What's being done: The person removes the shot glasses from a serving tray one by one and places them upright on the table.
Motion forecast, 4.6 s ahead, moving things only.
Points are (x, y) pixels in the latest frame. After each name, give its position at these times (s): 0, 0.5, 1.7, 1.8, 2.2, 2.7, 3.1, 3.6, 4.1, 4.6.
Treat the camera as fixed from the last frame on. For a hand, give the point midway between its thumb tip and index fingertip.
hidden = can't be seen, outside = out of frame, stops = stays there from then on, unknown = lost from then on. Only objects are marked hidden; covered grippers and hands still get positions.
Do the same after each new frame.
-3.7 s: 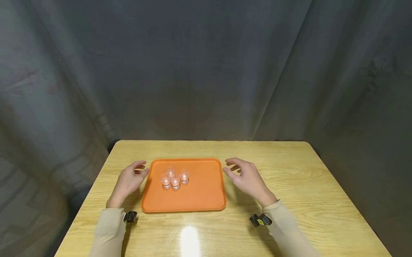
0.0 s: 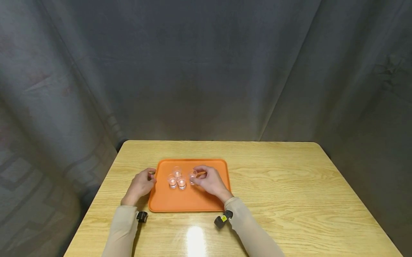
clear shot glass: (194, 178) (200, 175) (225, 169) (229, 168) (241, 168) (256, 167) (267, 168) (274, 171) stops
right hand: (192, 177) (199, 174) (228, 166) (232, 165) (245, 164) (262, 164) (272, 165) (280, 167) stops

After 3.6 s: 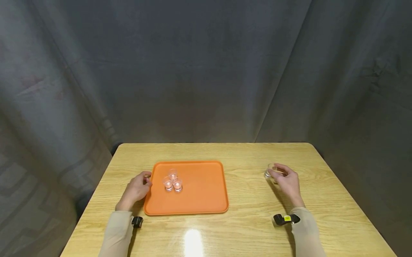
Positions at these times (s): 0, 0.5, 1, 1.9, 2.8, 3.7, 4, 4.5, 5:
right hand: (275, 168) (276, 170) (276, 170) (268, 157) (245, 157) (215, 167) (205, 170) (189, 177) (178, 181)

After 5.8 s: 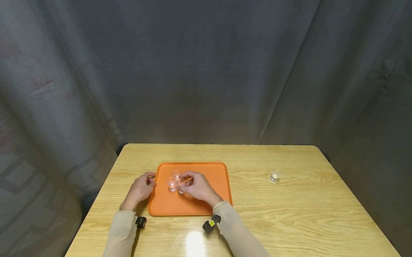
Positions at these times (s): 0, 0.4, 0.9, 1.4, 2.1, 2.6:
clear shot glass: (181, 186) (181, 186) (183, 185) (190, 180) (203, 173) (214, 170)
right hand: (179, 185) (179, 185) (182, 183) (189, 176) (204, 170) (216, 166)

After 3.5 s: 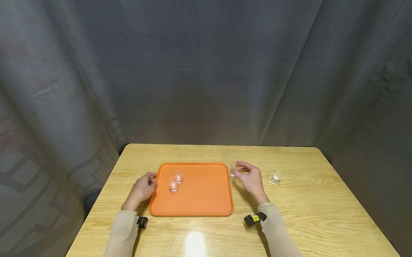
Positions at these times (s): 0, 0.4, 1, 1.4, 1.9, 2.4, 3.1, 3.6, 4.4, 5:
clear shot glass: (234, 171) (241, 173) (253, 176) (260, 176) (265, 177) (269, 177) stops
right hand: (237, 168) (245, 170) (258, 173) (265, 172) (271, 173) (275, 173) (276, 173) (277, 169) (243, 167) (220, 172)

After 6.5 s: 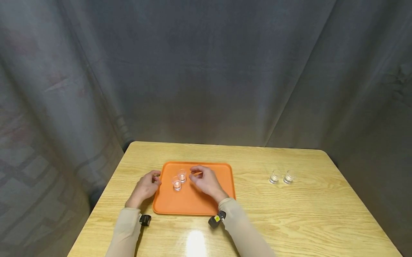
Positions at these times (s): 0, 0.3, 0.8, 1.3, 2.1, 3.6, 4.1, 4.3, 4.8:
clear shot glass: (182, 176) (182, 176) (182, 176) (182, 176) (182, 175) (195, 175) (202, 175) (205, 175) (214, 174)
right hand: (191, 175) (185, 175) (182, 175) (183, 175) (182, 174) (195, 173) (203, 173) (206, 173) (215, 172)

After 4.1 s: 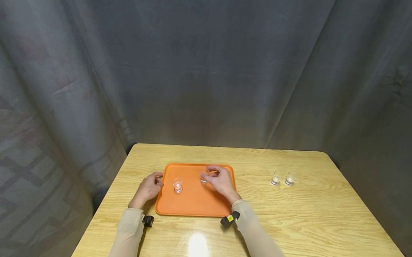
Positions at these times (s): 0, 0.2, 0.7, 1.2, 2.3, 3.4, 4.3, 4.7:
clear shot glass: (204, 176) (207, 176) (215, 176) (222, 174) (246, 179) (275, 185) (286, 185) (286, 184)
right hand: (205, 174) (207, 174) (217, 173) (224, 171) (251, 175) (282, 183) (295, 183) (294, 183)

